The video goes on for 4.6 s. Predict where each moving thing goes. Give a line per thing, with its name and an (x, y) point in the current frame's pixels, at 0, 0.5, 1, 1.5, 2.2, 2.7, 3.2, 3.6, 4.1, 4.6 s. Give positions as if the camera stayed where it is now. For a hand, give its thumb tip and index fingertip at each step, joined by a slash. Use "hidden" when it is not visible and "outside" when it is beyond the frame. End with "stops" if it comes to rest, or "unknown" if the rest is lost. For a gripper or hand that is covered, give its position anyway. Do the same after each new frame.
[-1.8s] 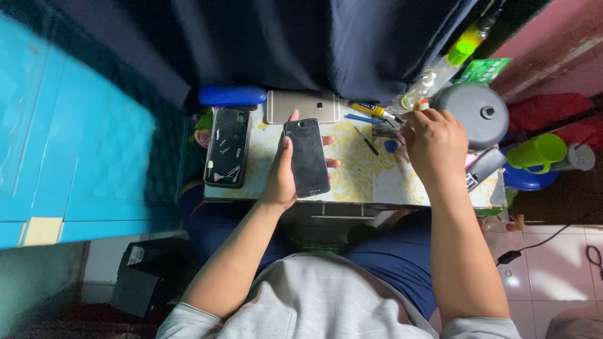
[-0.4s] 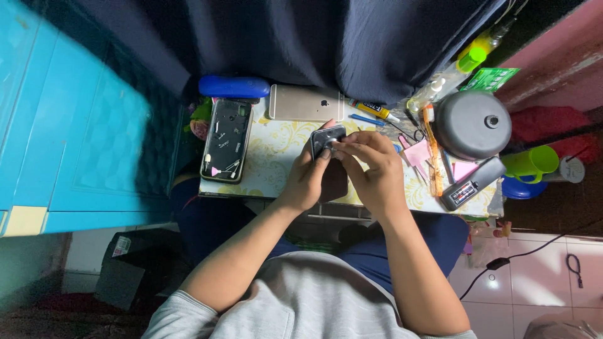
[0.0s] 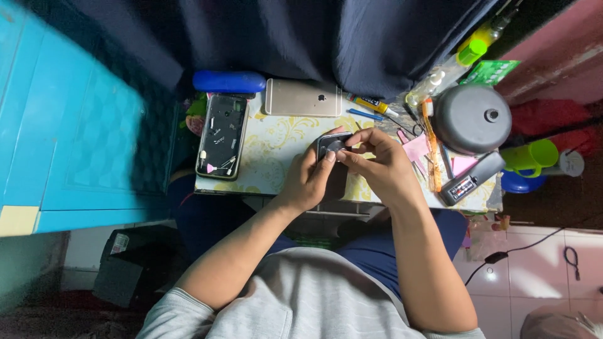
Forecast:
black-screen smartphone: (334, 168) (331, 164) (329, 165) (328, 166) (330, 164) (336, 163) (332, 159) (326, 155) (324, 154) (324, 149)
clear suction cup with metal ring: (335, 150) (332, 146) (334, 149) (333, 147) (332, 144) (338, 144) (334, 140) (326, 137) (321, 136) (320, 131)
left hand: (333, 154)/(342, 127) (327, 150)/(335, 125) (318, 144)/(339, 127) (327, 146)/(344, 119) (323, 141)/(337, 114) (336, 144)/(345, 120) (331, 135)/(338, 114) (331, 136)/(333, 112) (329, 138)/(322, 111) (321, 156)/(307, 110)
right hand: (339, 154)/(346, 143) (338, 151)/(338, 146) (332, 150)/(335, 146) (341, 151)/(343, 152) (341, 147)/(334, 142) (341, 150)/(351, 138) (351, 144)/(361, 129) (399, 142)/(402, 133) (392, 144)/(397, 137) (367, 153)/(360, 146)

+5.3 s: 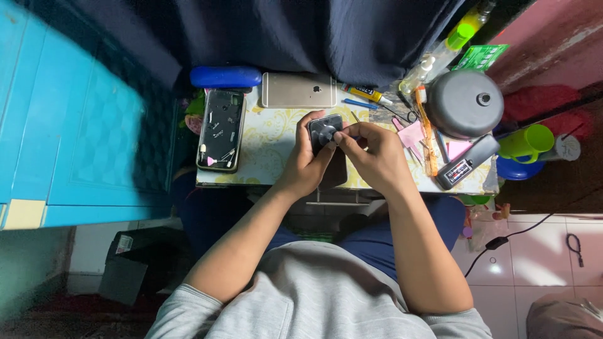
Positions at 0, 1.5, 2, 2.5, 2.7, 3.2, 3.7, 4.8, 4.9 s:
black-screen smartphone: (329, 152) (330, 155) (321, 147) (323, 140) (329, 131) (325, 128) (317, 131) stops
clear suction cup with metal ring: (328, 135) (328, 137) (315, 129) (318, 126) (324, 121) (311, 125) (306, 126) (312, 133) (312, 133)
left hand: (341, 144)/(331, 110) (325, 132)/(326, 126) (324, 134)/(306, 143) (336, 127)/(310, 139) (343, 118)/(319, 132) (334, 121)/(311, 113) (328, 124)/(303, 114) (334, 131)/(308, 137) (335, 131)/(310, 139)
right hand: (340, 135)/(340, 138) (340, 136)/(336, 133) (353, 146)/(352, 132) (355, 143)/(352, 135) (354, 133)/(358, 131) (338, 142)/(343, 146) (341, 141)/(344, 146) (345, 144)/(346, 153) (345, 145)/(345, 153)

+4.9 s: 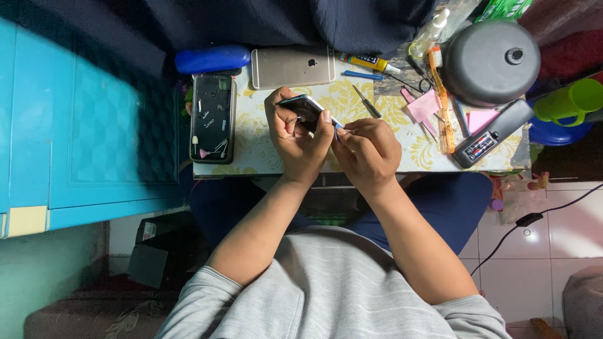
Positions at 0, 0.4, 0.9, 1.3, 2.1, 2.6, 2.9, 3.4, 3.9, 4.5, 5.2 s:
black-screen smartphone: (311, 118) (311, 117) (312, 118) (312, 118) (318, 118) (322, 119) (325, 118) (329, 119) (332, 119) (342, 128) (345, 130)
clear suction cup with metal ring: (301, 119) (302, 118) (304, 121) (304, 121) (308, 118) (305, 115) (311, 114) (313, 113) (324, 113) (338, 119) (341, 119)
blue plastic opening pick: (337, 131) (338, 128) (342, 131) (348, 128) (340, 116) (356, 134) (350, 121) (364, 138) (358, 118) (369, 112) (374, 112)
left hand: (326, 115)/(300, 124) (326, 114)/(299, 127) (331, 117)/(298, 134) (331, 115)/(299, 133) (320, 111)/(308, 130) (321, 107)/(308, 128) (326, 109)/(311, 129) (331, 108)/(313, 129) (335, 108)/(316, 130) (353, 117)/(330, 132) (366, 124)/(332, 129)
right hand: (338, 129)/(339, 138) (337, 128)/(340, 137) (339, 125)/(344, 133) (343, 122)/(348, 126) (337, 111)/(346, 121) (353, 131)/(361, 141) (347, 117)/(355, 127) (361, 136)/(370, 144) (355, 115)/(364, 124) (371, 113)/(372, 117) (378, 112)/(375, 107)

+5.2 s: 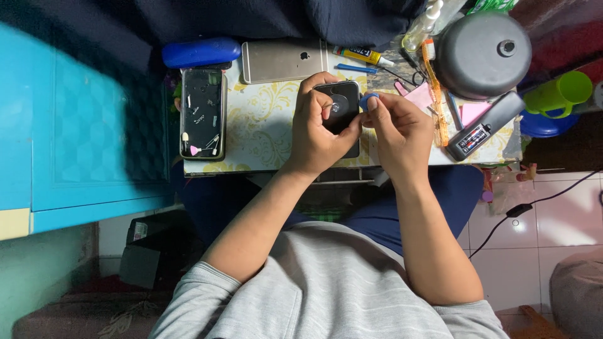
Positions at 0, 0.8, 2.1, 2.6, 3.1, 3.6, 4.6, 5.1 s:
blue plastic opening pick: (368, 100) (361, 89) (375, 93) (375, 95) (371, 105) (371, 103) (364, 142) (363, 99)
left hand: (360, 112)/(326, 117) (361, 118)/(331, 121) (361, 119)/(331, 122) (364, 119)/(332, 121) (358, 118)/(328, 117) (360, 121)/(329, 117) (353, 112)/(326, 112) (349, 107)/(326, 110)
right hand: (373, 100)/(369, 95) (365, 90)/(365, 86) (381, 95)/(379, 98) (380, 95)/(380, 100) (376, 105)/(375, 108) (377, 105)/(376, 106) (365, 141)/(365, 141) (368, 102)/(366, 103)

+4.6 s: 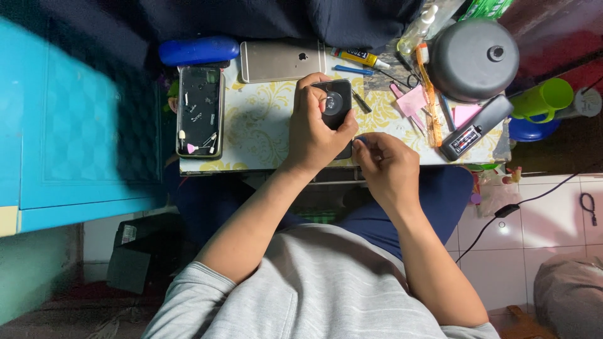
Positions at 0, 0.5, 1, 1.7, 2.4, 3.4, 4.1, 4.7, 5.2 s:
black-screen smartphone: (334, 118) (334, 119) (333, 119) (327, 112) (334, 117) (336, 131) (339, 134) (337, 134) (346, 115)
clear suction cup with metal ring: (331, 103) (332, 103) (328, 99) (322, 95) (335, 100) (342, 116) (346, 116) (350, 118) (364, 111)
blue plastic opening pick: (359, 142) (358, 100) (361, 107) (357, 104) (369, 80) (351, 82) (359, 87) (356, 88) (391, 79)
left hand: (349, 113)/(322, 113) (345, 108)/(323, 111) (336, 97)/(320, 105) (334, 94)/(319, 96) (346, 105)/(323, 68) (360, 119)/(325, 59) (362, 125)/(327, 55) (362, 128)/(339, 50) (343, 122)/(321, 66)
right hand: (360, 142)/(359, 141) (363, 103)/(361, 104) (361, 107)/(359, 106) (354, 102)/(353, 107) (364, 80)/(366, 88) (345, 86)/(354, 90) (352, 91)/(366, 101) (348, 88)/(353, 101) (380, 76)/(375, 84)

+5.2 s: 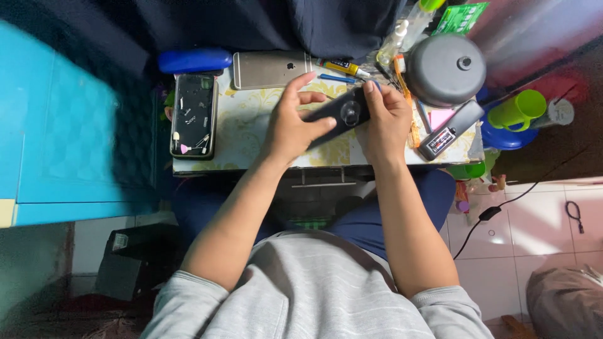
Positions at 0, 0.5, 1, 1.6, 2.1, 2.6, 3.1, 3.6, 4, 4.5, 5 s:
black-screen smartphone: (334, 117) (335, 103) (322, 98) (315, 104) (311, 107) (317, 108) (321, 111) (320, 104) (322, 105) stops
clear suction cup with metal ring: (351, 113) (352, 106) (340, 101) (332, 106) (332, 120) (336, 125) (338, 131) hidden hidden hidden hidden
blue plastic opening pick: (374, 85) (385, 83) (372, 80) (365, 84) (352, 90) (352, 93) (359, 101) (352, 119) (352, 107) (354, 120) (353, 96)
left hand: (332, 123)/(310, 73) (324, 102)/(303, 94) (306, 88)/(303, 74) (319, 93)/(310, 79) (329, 96)/(318, 87) (332, 96)/(324, 99) (335, 101)/(323, 102) (333, 97)/(314, 100) (334, 98)/(318, 99) (335, 98)/(319, 103) (338, 96)/(323, 104)
right hand: (364, 82)/(360, 89) (380, 81)/(372, 86) (372, 79)/(363, 82) (360, 80)/(353, 83) (343, 89)/(345, 95) (343, 92)/(343, 96) (355, 103)/(354, 93) (347, 117)/(352, 117) (348, 105)/(351, 104) (353, 122)/(356, 117) (352, 98)/(353, 92)

